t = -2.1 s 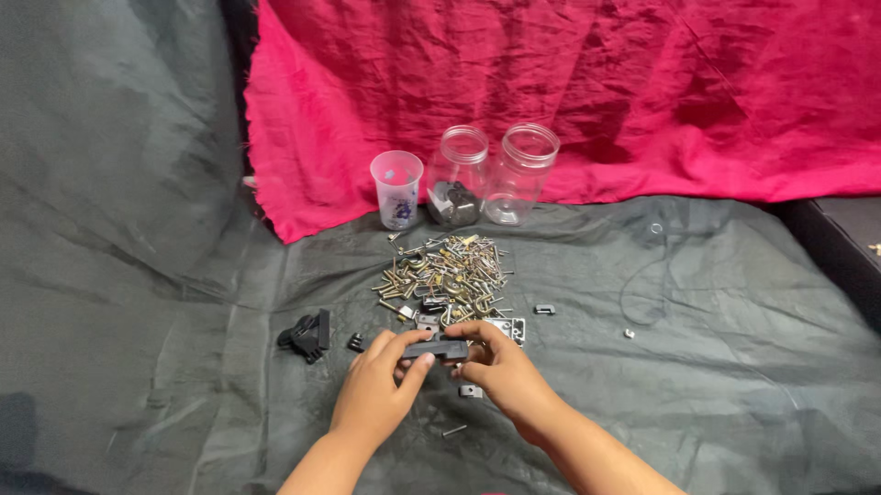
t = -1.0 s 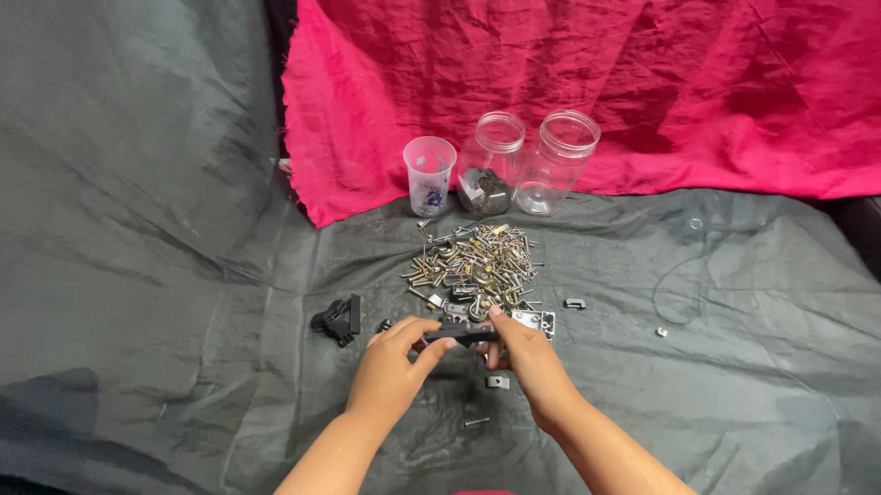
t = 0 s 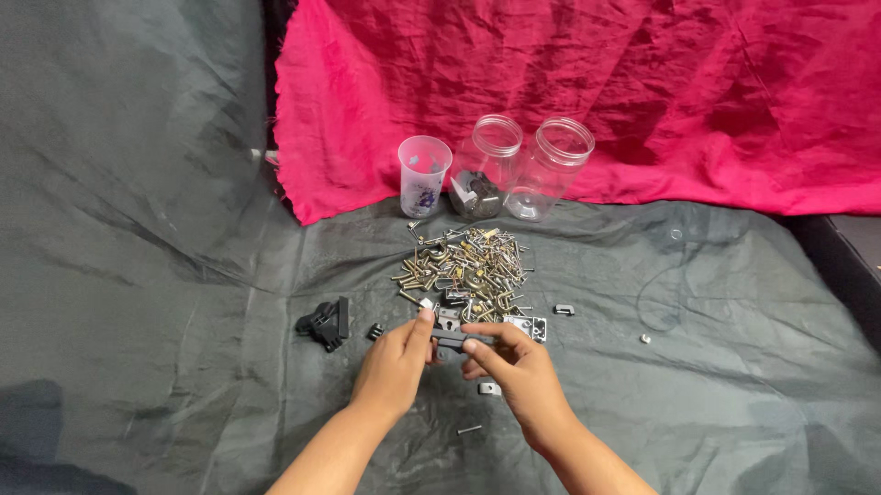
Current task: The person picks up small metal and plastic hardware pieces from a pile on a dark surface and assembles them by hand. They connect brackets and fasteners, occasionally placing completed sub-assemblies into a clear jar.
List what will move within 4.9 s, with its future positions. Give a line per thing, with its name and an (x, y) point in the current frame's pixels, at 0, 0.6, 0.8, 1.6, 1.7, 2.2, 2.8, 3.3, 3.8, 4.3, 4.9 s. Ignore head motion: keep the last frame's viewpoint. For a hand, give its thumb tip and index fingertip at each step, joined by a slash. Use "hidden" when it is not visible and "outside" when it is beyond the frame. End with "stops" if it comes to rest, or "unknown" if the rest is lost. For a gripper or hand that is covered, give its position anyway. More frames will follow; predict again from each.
flat black plastic bar: (460, 338) (476, 320) (485, 321) (485, 325) (483, 328) (486, 343) (484, 343) (496, 330) (488, 319) (493, 332) (509, 319)
left hand: (425, 313)/(429, 352) (470, 334)/(456, 312) (467, 326)/(455, 333) (486, 350)/(477, 326) (478, 336)/(474, 332) (493, 345)/(481, 320) (504, 354)/(489, 318) (503, 346)/(479, 306) (503, 331)/(482, 291) (482, 316)/(480, 306) (488, 327)/(479, 336)
right hand: (471, 347)/(465, 331) (498, 325)/(489, 313) (494, 329)/(491, 328) (506, 321)/(496, 332) (506, 323)/(505, 325) (510, 319)/(501, 332) (510, 320)/(478, 333) (530, 311)/(511, 326) (513, 320)/(497, 342) (510, 332)/(489, 338) (562, 293)/(512, 334)

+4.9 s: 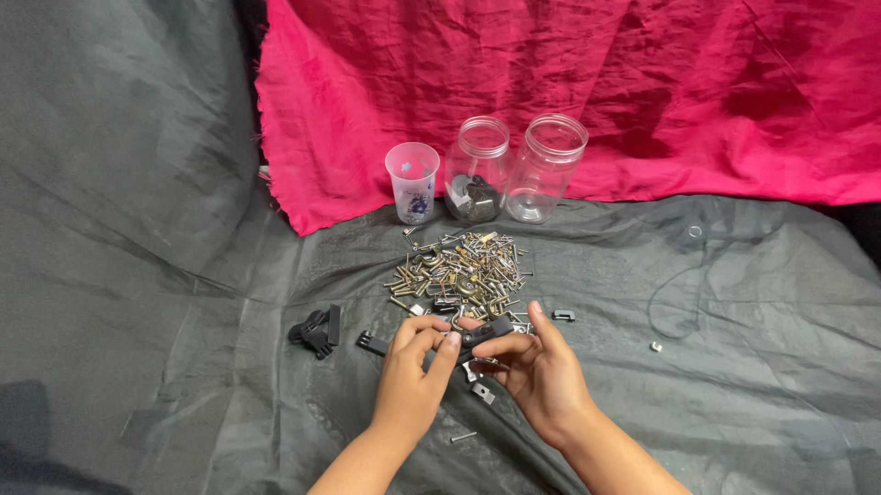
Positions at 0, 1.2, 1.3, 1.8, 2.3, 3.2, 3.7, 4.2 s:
flat black plastic bar: (483, 333) (458, 347) (458, 347) (454, 340) (506, 159) (467, 181) stops
black hinged plastic mount bracket: (311, 333) (311, 333) (311, 333) (311, 333) (311, 333) (311, 333) (303, 338) (292, 322)
left hand: (454, 341)/(450, 350) (473, 352)/(468, 308) (471, 348)/(469, 308) (460, 344)/(444, 299) (432, 329)/(435, 321) (381, 335)/(379, 319) (314, 357)/(292, 326) (301, 327)/(295, 307)
right hand: (536, 307)/(481, 349) (502, 323)/(469, 325) (497, 322)/(469, 325) (475, 316)/(473, 315) (531, 150)/(523, 160) (491, 275)/(485, 274) (494, 334)/(485, 333) (476, 353)/(465, 351)

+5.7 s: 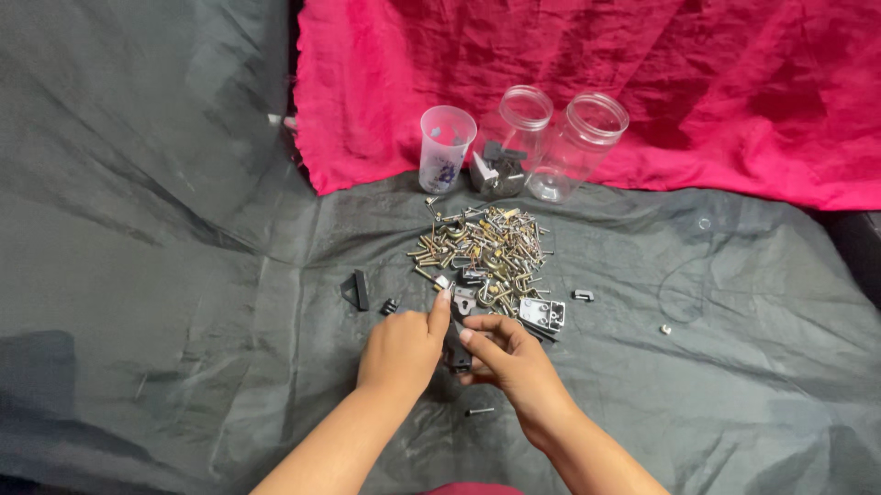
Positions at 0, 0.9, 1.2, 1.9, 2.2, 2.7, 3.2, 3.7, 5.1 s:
black hinged plastic mount bracket: (456, 342) (468, 305) (474, 290) (484, 303) (483, 305) (468, 303) (452, 309) (473, 328) (479, 324)
left hand: (445, 297)/(428, 347) (482, 313)/(464, 282) (482, 306)/(468, 280) (470, 323)/(455, 280) (473, 319)/(461, 294) (475, 320)/(458, 296) (468, 310)/(441, 319) (480, 359)/(483, 314) (487, 369)/(465, 270)
right hand: (468, 334)/(465, 327) (483, 313)/(476, 308) (487, 309)/(480, 318) (515, 299)/(488, 329) (515, 299)/(486, 320) (496, 314)/(491, 290) (483, 318)/(467, 309) (505, 312)/(486, 323) (517, 303)/(495, 321)

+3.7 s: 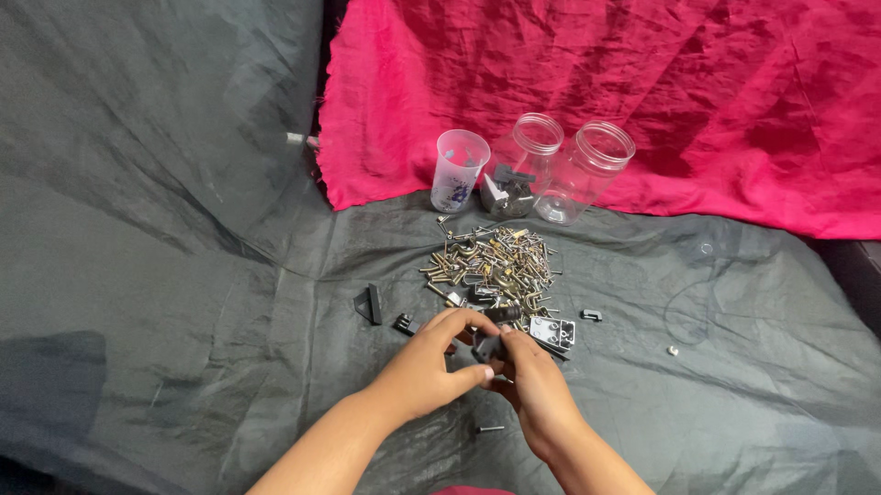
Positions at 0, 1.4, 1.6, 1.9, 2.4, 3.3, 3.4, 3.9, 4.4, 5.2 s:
black hinged plastic mount bracket: (482, 346) (488, 342) (499, 354) (497, 350) (465, 322) (491, 332) (489, 337) (475, 332) (471, 320) (471, 321)
left hand: (488, 378)/(491, 334) (496, 387)/(475, 290) (502, 403)/(503, 314) (504, 389)/(494, 313) (477, 330)/(450, 317) (496, 356)/(478, 317) (497, 357)/(487, 303) (476, 324)/(460, 313) (456, 315)/(446, 298) (480, 343)/(461, 290)
right hand: (510, 333)/(491, 344) (523, 324)/(502, 341) (522, 326)/(493, 335) (524, 324)/(491, 329) (469, 360)/(484, 319) (500, 342)/(499, 334) (497, 342)/(498, 333) (505, 337)/(498, 332) (486, 343)/(487, 332) (518, 331)/(499, 329)

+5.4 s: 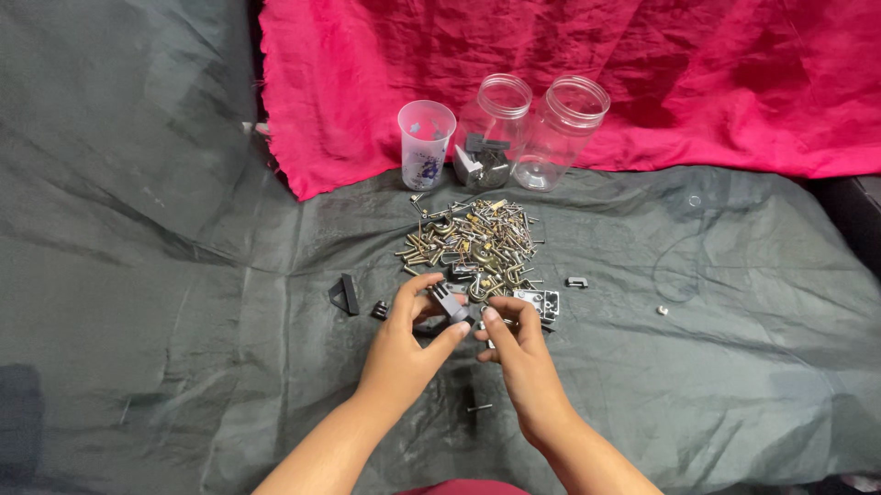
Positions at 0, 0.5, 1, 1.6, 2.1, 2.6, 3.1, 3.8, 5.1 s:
black hinged plastic mount bracket: (454, 308) (457, 344) (479, 330) (471, 310) (455, 306) (467, 330) (462, 304) (459, 319) (469, 310)
left hand: (462, 328)/(438, 274) (453, 315)/(437, 289) (469, 321)/(464, 297) (463, 303)/(452, 312) (443, 300)/(438, 319) (436, 331)/(470, 310) (460, 335)/(453, 314) (464, 336)/(452, 322) (459, 331)/(462, 308)
right hand: (494, 316)/(490, 304) (468, 331)/(461, 313) (488, 308)/(472, 315) (486, 307)/(473, 312) (460, 322)/(461, 316) (494, 303)/(465, 333) (515, 296)/(483, 321) (488, 330)/(474, 292) (490, 337)/(464, 336)

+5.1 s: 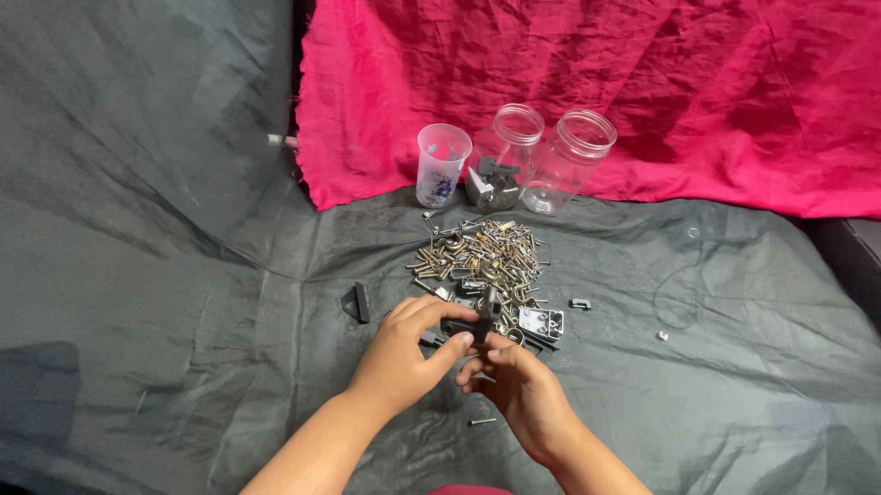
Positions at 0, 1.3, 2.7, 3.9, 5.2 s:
black hinged plastic mount bracket: (475, 320) (472, 340) (452, 323) (453, 335) (466, 317)
left hand: (465, 339)/(468, 317) (461, 322)/(455, 317) (469, 331)/(453, 305) (461, 322)/(432, 338) (472, 341)/(460, 282)
right hand: (494, 347)/(468, 345) (493, 331)/(502, 377) (474, 346)/(450, 356) (483, 334)/(485, 335) (498, 324)/(457, 337)

